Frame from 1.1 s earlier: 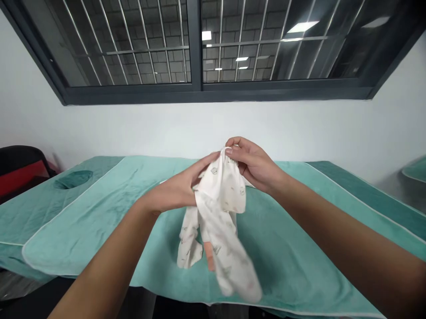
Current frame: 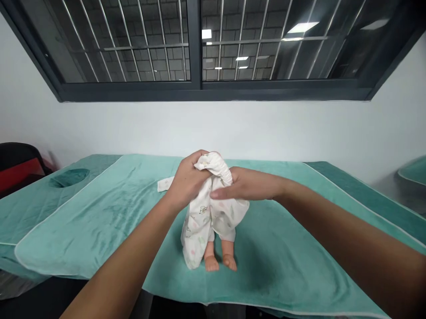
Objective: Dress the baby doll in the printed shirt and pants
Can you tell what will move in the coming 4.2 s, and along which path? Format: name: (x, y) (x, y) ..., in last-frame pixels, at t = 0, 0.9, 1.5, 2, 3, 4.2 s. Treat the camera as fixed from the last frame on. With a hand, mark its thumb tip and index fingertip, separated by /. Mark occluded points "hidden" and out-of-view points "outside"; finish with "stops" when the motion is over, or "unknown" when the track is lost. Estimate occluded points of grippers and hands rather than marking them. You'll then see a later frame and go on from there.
white printed baby pants: (210, 202) (218, 215) (219, 215) (220, 220) (220, 279) (221, 244)
baby doll: (216, 204) (216, 204) (216, 204) (216, 204) (216, 204) (217, 192)
left hand: (215, 170)/(214, 166) (211, 189)/(213, 177) (207, 182)/(211, 170) (215, 204)/(225, 194) (231, 254)/(230, 249) (226, 219)/(226, 216)
right hand: (218, 195)/(212, 193) (225, 176)/(208, 183) (225, 180)/(208, 180) (238, 171)/(217, 177) (235, 263)/(230, 256) (243, 216)/(236, 213)

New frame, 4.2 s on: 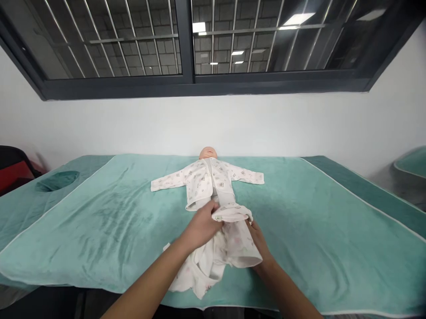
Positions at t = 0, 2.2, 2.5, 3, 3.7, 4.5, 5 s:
white printed baby pants: (217, 246) (205, 229) (202, 229) (203, 231) (206, 231) (208, 234) (201, 251)
right hand: (240, 216)/(232, 213) (215, 192)/(217, 198) (206, 199)/(214, 210) (208, 204)/(205, 203) (208, 204)/(202, 203) (206, 201)/(198, 200) (192, 231)/(195, 227)

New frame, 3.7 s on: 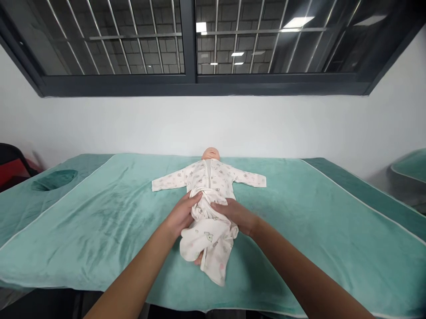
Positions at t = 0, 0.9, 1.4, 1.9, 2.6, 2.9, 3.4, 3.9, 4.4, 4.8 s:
white printed baby pants: (209, 232) (211, 236) (204, 253) (196, 274) (195, 247) (195, 242) (200, 249) (200, 249) (199, 257) (202, 238)
white printed baby shirt: (210, 175) (210, 175) (210, 175) (210, 175) (210, 175) (210, 175) (207, 178) (208, 185) (211, 182) (211, 182)
left hand: (205, 192)/(211, 188) (211, 223)/(214, 206) (194, 235)/(189, 225) (182, 268)/(182, 256) (186, 218)/(189, 217) (177, 195)/(184, 206) (201, 199)/(200, 190) (161, 191)/(159, 191) (186, 228)/(183, 224) (191, 197)/(187, 202)
right hand: (212, 205)/(205, 204) (211, 202)/(201, 201) (196, 233)/(199, 229) (200, 242)/(199, 241) (193, 228)/(194, 228) (197, 220)/(198, 219) (210, 196)/(213, 193) (260, 193)/(263, 195) (214, 230)/(221, 228) (220, 201)/(217, 201)

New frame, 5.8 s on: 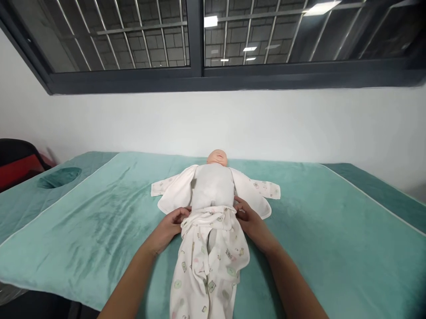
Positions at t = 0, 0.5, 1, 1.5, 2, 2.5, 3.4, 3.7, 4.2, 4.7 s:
white printed baby pants: (210, 255) (212, 257) (213, 254) (211, 253) (213, 233) (214, 229) (216, 226) stops
left hand: (190, 227)/(191, 220) (196, 214)/(191, 213) (194, 207)/(198, 199) (198, 208)/(197, 210) (200, 180)/(197, 183) (198, 181)/(198, 184) (198, 194)/(200, 189) (198, 195)/(202, 189) (203, 187)/(200, 187) (202, 185)/(196, 186)
right hand: (232, 218)/(236, 216) (237, 212)/(244, 213) (240, 204)/(241, 201) (233, 203)/(230, 202) (235, 179)/(235, 184) (231, 183)/(233, 187) (235, 185)/(239, 192) (236, 195)/(234, 190) (234, 186)/(241, 189) (233, 184)/(238, 181)

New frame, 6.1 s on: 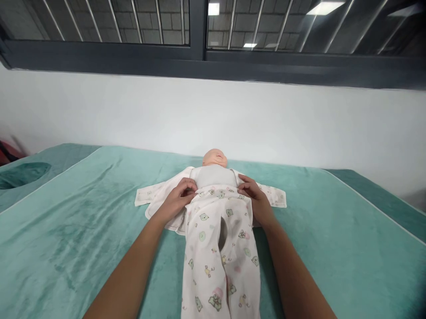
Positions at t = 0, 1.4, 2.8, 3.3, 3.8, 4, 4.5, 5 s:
white printed baby pants: (220, 248) (216, 229) (216, 235) (217, 231) (219, 231) (220, 231) (221, 231) (227, 229)
left hand: (197, 194)/(197, 194) (198, 177)/(198, 178) (193, 183)/(195, 181) (195, 192)/(196, 183) (198, 198)/(204, 196) (202, 198)/(208, 189) (209, 200)/(209, 187) (210, 199)/(210, 188)
right hand: (240, 190)/(240, 192) (229, 176)/(233, 181) (237, 186)/(234, 184) (237, 187)/(235, 188) (238, 187)/(236, 188) (241, 189)/(239, 195) (231, 195)/(225, 187) (230, 199)/(226, 190)

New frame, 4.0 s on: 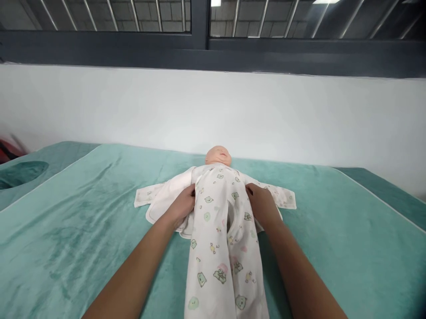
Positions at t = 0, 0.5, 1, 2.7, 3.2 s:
white printed baby pants: (224, 236) (226, 237) (233, 235) (217, 234) (218, 235)
left hand: (205, 201)/(211, 190) (213, 203)/(213, 189) (214, 202)/(214, 189) unknown
right hand: (247, 190)/(244, 196) (236, 197)/(230, 188) (236, 202)/(231, 192) (234, 195)/(227, 190) (233, 195)/(227, 191)

